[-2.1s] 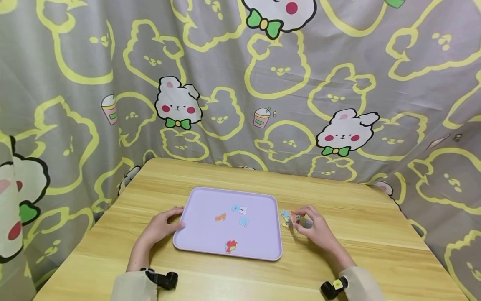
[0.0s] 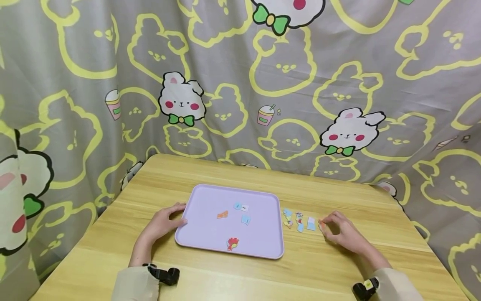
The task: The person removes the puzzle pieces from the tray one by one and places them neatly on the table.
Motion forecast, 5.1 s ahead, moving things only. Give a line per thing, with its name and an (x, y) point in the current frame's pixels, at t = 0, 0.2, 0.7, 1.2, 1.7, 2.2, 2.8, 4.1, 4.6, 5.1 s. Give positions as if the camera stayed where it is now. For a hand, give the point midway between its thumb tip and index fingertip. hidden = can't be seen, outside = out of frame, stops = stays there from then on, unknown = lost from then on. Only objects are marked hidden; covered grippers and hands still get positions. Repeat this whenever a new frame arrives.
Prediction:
red puzzle piece: (233, 243) (233, 243) (233, 243) (233, 243) (233, 243) (233, 243) (233, 243) (233, 239) (236, 238) (245, 238)
right hand: (324, 231) (325, 231) (325, 231) (310, 226) (284, 226) (255, 233) (234, 245) (232, 242) (235, 242) (244, 242)

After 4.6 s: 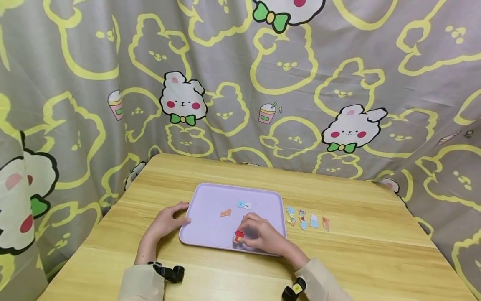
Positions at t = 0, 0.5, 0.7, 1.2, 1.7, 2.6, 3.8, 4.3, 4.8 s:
red puzzle piece: (239, 236) (248, 236) (253, 236) (266, 235) (278, 234) (295, 236) stops
right hand: (239, 239) (247, 239) (252, 239) (266, 238) (278, 238) (295, 240) (295, 239) (287, 233) (273, 226)

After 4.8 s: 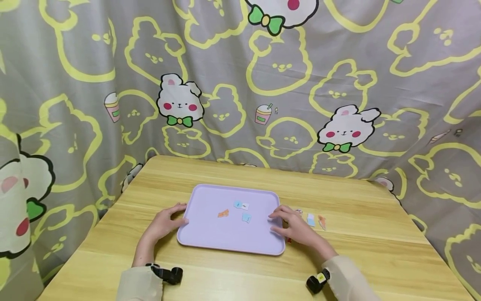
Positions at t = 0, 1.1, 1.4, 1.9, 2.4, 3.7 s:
light blue puzzle piece: (247, 217) (247, 217) (246, 217) (243, 221) (246, 221) (269, 221)
right hand: (270, 226) (248, 221) (247, 221) (244, 225) (247, 225) (270, 226)

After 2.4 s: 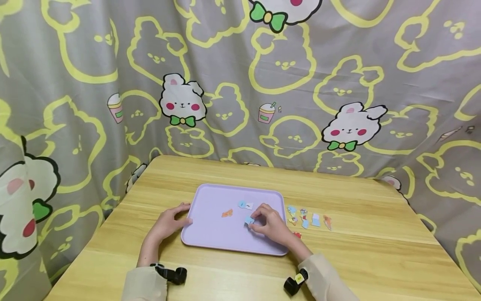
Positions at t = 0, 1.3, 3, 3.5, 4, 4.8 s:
light blue puzzle piece: (250, 221) (273, 221) (309, 235) (309, 237) (310, 239) hidden
right hand: (250, 225) (274, 226) (312, 240) (312, 241) (311, 242) (291, 226)

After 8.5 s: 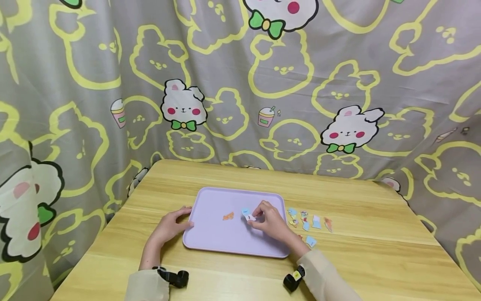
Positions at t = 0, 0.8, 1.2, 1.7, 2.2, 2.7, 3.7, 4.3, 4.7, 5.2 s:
blue and white puzzle piece: (249, 215) (256, 216) (259, 217) (266, 218) (276, 221) (285, 224) (306, 231) (318, 236) (323, 239) (322, 240)
right hand: (251, 222) (259, 223) (262, 224) (270, 226) (279, 229) (288, 232) (311, 240) (322, 245) (326, 247) (326, 248)

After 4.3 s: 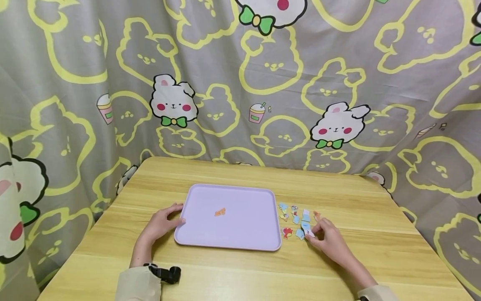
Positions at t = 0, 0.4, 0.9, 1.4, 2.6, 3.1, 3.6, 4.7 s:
right hand: (311, 237) (315, 239) (315, 241) (308, 233) (247, 218) (229, 217) (223, 214) (220, 215)

